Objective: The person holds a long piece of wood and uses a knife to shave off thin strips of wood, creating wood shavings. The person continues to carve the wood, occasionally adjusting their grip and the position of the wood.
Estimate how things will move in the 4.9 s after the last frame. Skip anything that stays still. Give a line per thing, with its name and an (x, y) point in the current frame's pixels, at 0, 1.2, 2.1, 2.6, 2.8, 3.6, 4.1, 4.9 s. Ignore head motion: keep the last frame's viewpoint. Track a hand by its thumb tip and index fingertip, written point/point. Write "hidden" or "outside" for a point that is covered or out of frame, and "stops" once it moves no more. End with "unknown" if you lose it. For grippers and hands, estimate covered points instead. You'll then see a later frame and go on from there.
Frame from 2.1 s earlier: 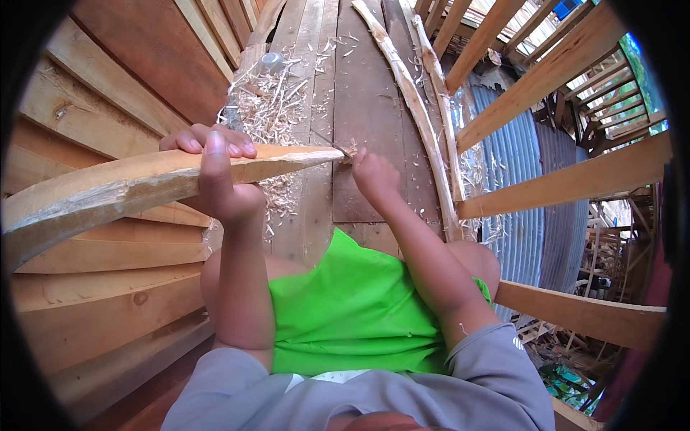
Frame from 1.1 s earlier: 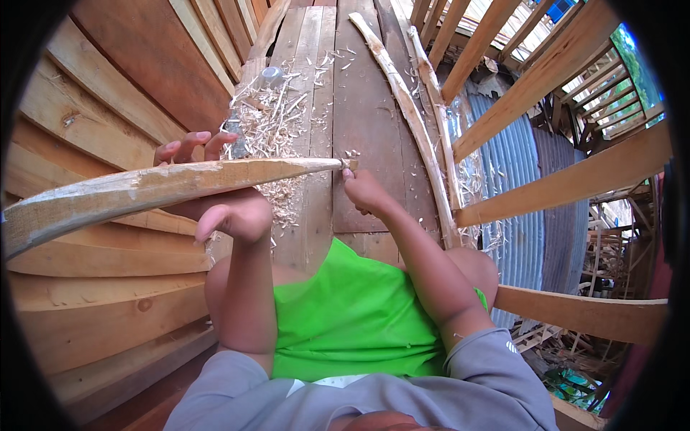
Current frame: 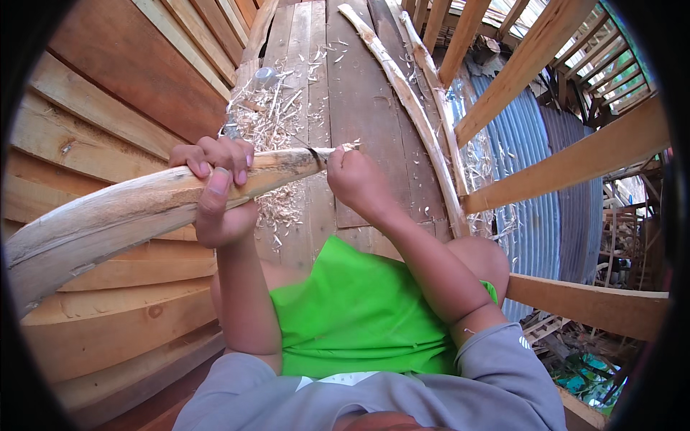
knife with dark handle: (315, 154) (320, 156) (356, 154) (353, 154) (316, 151) (320, 152) (346, 152) (347, 150)
left hand: (221, 180)/(198, 170) (226, 210)/(206, 190) (239, 210)/(219, 187) (237, 208)/(216, 188) (231, 211)/(210, 191) (231, 195)/(206, 177) (234, 182)/(204, 162) (236, 178)/(207, 158)
right hand: (339, 150)/(343, 178) (342, 155)/(348, 170) (369, 152)/(369, 171) (366, 155)/(371, 174) (339, 151)/(344, 172) (340, 154)/(342, 174) (357, 152)/(356, 173) (364, 148)/(363, 169)

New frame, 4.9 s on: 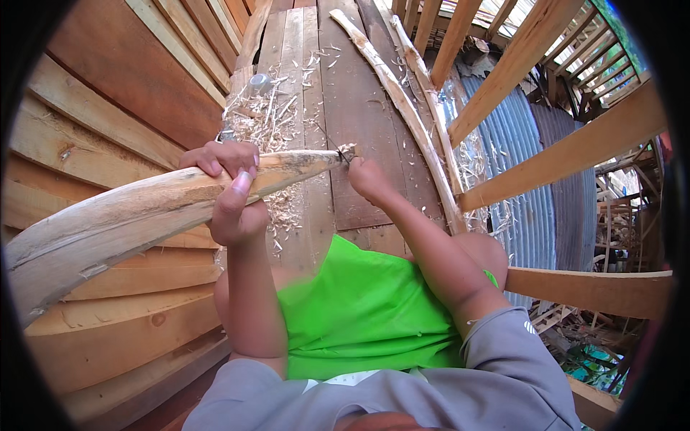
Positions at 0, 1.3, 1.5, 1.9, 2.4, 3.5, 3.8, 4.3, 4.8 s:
knife with dark handle: (341, 155) (338, 154) (354, 152) (365, 137) (352, 143) (411, 147) (339, 138) (334, 124) (337, 147)
left hand: (241, 184)/(212, 166) (240, 199)/(213, 175) (247, 197)/(221, 175) (244, 198)/(219, 179) (242, 199)/(216, 181) (244, 195)/(220, 180) (244, 195)/(220, 178) (246, 194)/(220, 179) (242, 170)/(218, 160)
right hand: (357, 152)/(358, 173) (356, 153)/(360, 175) (367, 154)/(369, 172) (374, 137)/(381, 156) (357, 157)/(353, 162) (411, 139)/(397, 152) (345, 144)/(350, 166) (343, 138)/(340, 145) (353, 146)/(351, 177)

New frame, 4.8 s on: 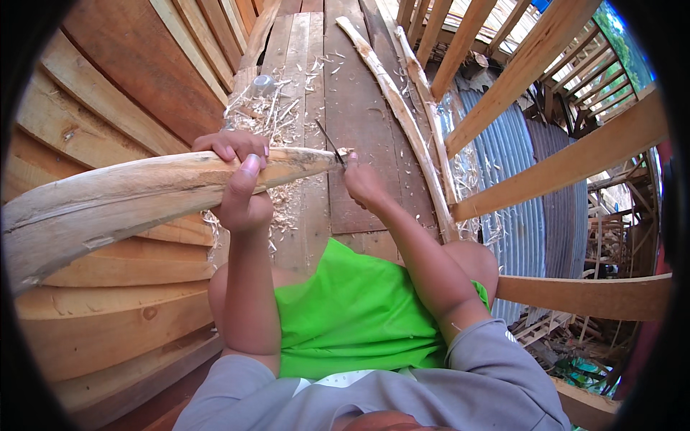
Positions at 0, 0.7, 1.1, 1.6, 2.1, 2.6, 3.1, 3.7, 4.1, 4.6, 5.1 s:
knife with dark handle: (336, 152) (337, 159) (336, 158) (338, 160) (333, 159) (317, 160) (336, 158) (342, 158) (343, 159) (341, 159) (357, 146)
left hand: (251, 164)/(228, 153) (251, 164)/(224, 152) (248, 168)/(220, 152) (250, 166)/(223, 151) (245, 169)/(218, 154) (246, 176)/(220, 159) (250, 177)/(223, 161) (250, 178)/(224, 159) (251, 176)/(227, 157) (252, 185)/(229, 167) (250, 187)/(226, 169)
right hand: (352, 152)/(348, 183) (351, 158)/(348, 177) (352, 157)/(350, 178) (353, 157)/(350, 179) (349, 158)/(348, 179) (341, 157)/(342, 179) (346, 154)/(346, 176) (354, 157)/(355, 179) (356, 157)/(357, 179) (354, 158)/(358, 180) (366, 146)/(375, 166)

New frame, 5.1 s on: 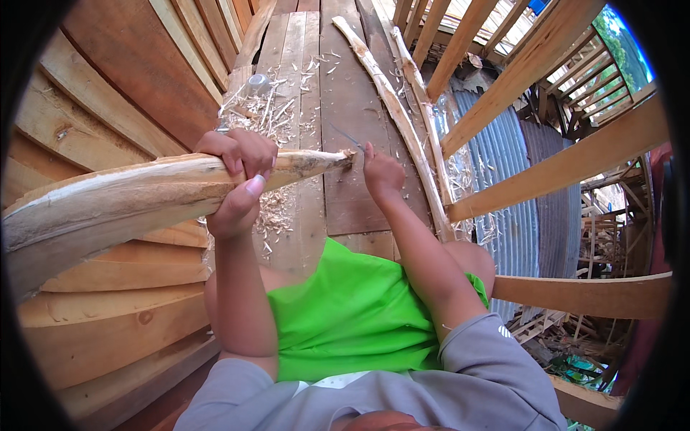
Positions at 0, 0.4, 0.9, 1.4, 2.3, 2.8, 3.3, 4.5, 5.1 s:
long carved wooden stave: (179, 190) (180, 185) (187, 187) hidden hidden (182, 187) (187, 185) (199, 183) (198, 182)
right hand: (368, 146)/(375, 166) (360, 157)/(356, 168) (350, 154)/(355, 168) (349, 150)/(358, 174) (353, 139)/(351, 157) (363, 155)/(364, 166) (362, 155)/(365, 172) (351, 152)/(362, 174) (350, 149)/(367, 170)

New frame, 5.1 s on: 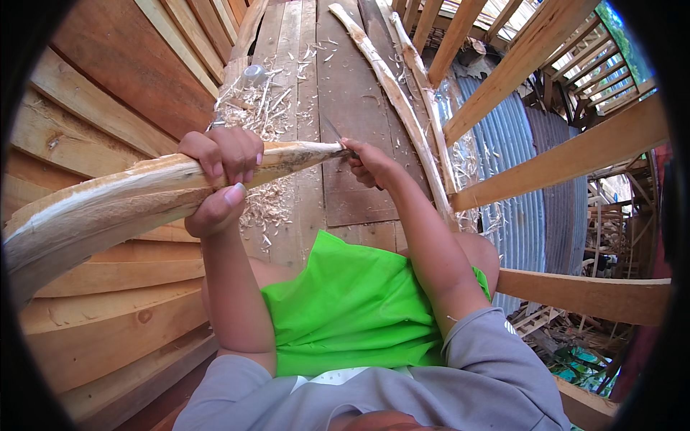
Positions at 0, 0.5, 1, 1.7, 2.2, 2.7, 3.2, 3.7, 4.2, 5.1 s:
knife with dark handle: (340, 138) (363, 119) (342, 139) (340, 141) (318, 137) (313, 139) (346, 143) (331, 144) (321, 139) (327, 141)
right hand: (345, 139)/(362, 160) (365, 118)/(365, 142) (347, 143)/(357, 164) (343, 147)/(347, 166) (332, 144)/(339, 166) (332, 148)/(336, 165) (350, 145)/(358, 167) (343, 149)/(350, 173) (336, 144)/(344, 169) (341, 155)/(338, 172)

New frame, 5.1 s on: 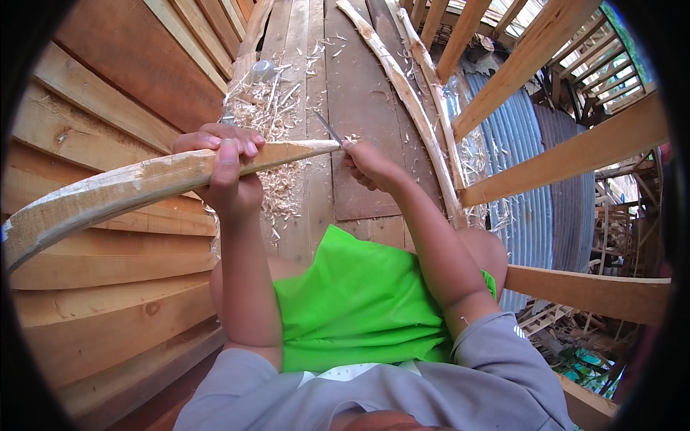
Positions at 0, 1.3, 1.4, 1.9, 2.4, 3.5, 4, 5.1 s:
left hand: (228, 147)/(211, 142) (222, 150)/(206, 145) (223, 148)/(207, 143) (221, 147)/(204, 142) (226, 156)/(210, 152) (219, 152)/(203, 148) (223, 153)/(205, 151) (227, 181)/(216, 158)

